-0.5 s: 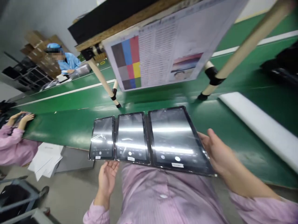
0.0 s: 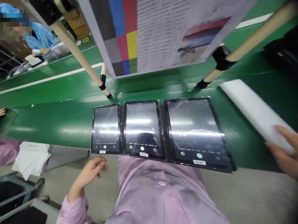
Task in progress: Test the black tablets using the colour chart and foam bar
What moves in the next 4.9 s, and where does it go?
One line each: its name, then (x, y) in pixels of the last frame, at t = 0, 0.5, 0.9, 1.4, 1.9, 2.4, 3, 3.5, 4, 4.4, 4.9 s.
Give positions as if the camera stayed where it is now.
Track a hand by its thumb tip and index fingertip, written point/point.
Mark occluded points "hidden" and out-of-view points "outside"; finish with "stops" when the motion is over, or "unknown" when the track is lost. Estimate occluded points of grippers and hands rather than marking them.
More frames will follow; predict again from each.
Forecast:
white foam bar: (248, 136) (169, 127) (161, 124) (183, 128) (209, 133) (239, 139) (250, 144) outside outside outside (270, 134)
left hand: (104, 161)/(104, 160) (87, 126)/(94, 119) (92, 136)/(96, 126) (102, 152)/(106, 146) (99, 156)/(104, 148) (138, 153)/(143, 147) (159, 161)/(165, 158) (203, 163)/(209, 157) (193, 163)/(200, 158) (163, 160)/(167, 154) (151, 159)/(156, 152)

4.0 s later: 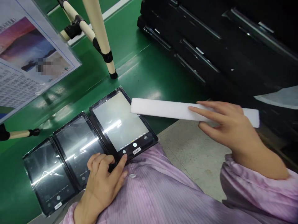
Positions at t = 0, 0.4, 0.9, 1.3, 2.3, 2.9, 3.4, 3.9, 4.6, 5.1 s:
white foam bar: (193, 111) (175, 90) (161, 98) stops
black tablet: (49, 175) (49, 175) (49, 175) (49, 175) (49, 175) (3, 199) outside (5, 157) outside outside
left hand: (120, 167)/(125, 157) (105, 176)/(108, 166) (96, 183)/(98, 172) (68, 203)/(71, 192) unknown
right hand: (199, 117)/(191, 109) (176, 108)/(182, 89) (143, 126)/(143, 104) (141, 134)/(138, 112) (134, 121)/(134, 107) outside/(19, 206) outside/(27, 164) (27, 206)/(44, 173) (30, 205)/(47, 173) unknown

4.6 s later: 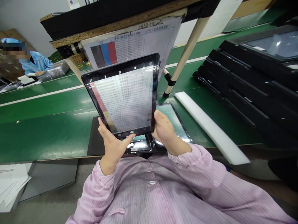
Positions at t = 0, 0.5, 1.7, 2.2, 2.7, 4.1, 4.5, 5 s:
black tablet: (125, 98) (122, 111) (95, 131) (96, 134) stops
black tablet: (139, 144) (139, 144) (139, 144) (124, 124) (130, 123) (122, 104) (124, 103) (126, 103)
left hand: (134, 133)/(98, 118) (101, 129)/(97, 119) (84, 137)/(84, 133) (107, 160)/(108, 163) (114, 154)/(122, 156) (113, 137)/(102, 123) (133, 136)/(101, 123) (134, 135)/(102, 122)
right hand: (155, 109)/(143, 111) (154, 117)/(142, 100) (136, 107)/(138, 106) (133, 102)/(137, 108) (148, 105)/(147, 102) (165, 80)/(146, 94) (162, 81)/(153, 101) (163, 82)/(150, 100)

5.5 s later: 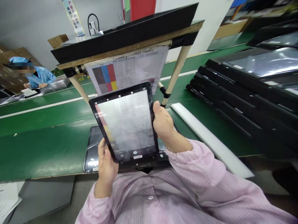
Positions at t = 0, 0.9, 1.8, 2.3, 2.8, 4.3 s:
black tablet: (126, 123) (132, 139) (132, 141) stops
black tablet: (162, 148) (162, 148) (162, 148) (184, 138) (149, 131) (125, 119)
left hand: (106, 148)/(102, 137) (112, 152)/(108, 142) unknown
right hand: (156, 100)/(138, 107) (152, 126)/(147, 103) (178, 112)/(170, 113) (180, 123)/(180, 107) (169, 125)/(156, 102) (148, 118)/(136, 110)

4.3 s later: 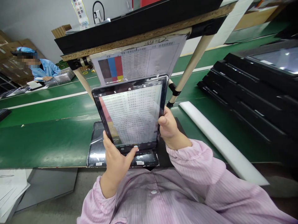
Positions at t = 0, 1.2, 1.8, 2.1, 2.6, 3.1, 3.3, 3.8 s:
black tablet: (132, 116) (147, 134) (173, 135) (182, 140) (172, 138) stops
left hand: (135, 146)/(104, 132) (122, 140)/(118, 130) (151, 137)/(143, 129) (167, 143)/(156, 134) (152, 150)/(153, 138) (132, 144)/(133, 136) (120, 144)/(121, 136) (101, 146)/(102, 139)
right hand: (160, 117)/(144, 107) (181, 124)/(184, 91) (220, 113)/(195, 103) (209, 118)/(192, 113) (190, 129)/(181, 119) (181, 137)/(173, 124) (179, 140)/(173, 126) (150, 144)/(146, 139)

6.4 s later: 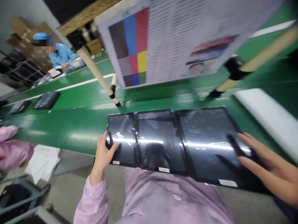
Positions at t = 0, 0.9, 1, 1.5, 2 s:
black tablet: (217, 146) (222, 151) stops
left hand: (117, 143)/(108, 131) (151, 169)/(160, 154) (151, 170)/(160, 154) (155, 172)/(161, 154) (153, 172)/(160, 155)
right hand: (234, 154)/(234, 131) (186, 124)/(187, 109) (182, 118)/(184, 108) (181, 114)/(186, 109) (179, 114)/(186, 110)

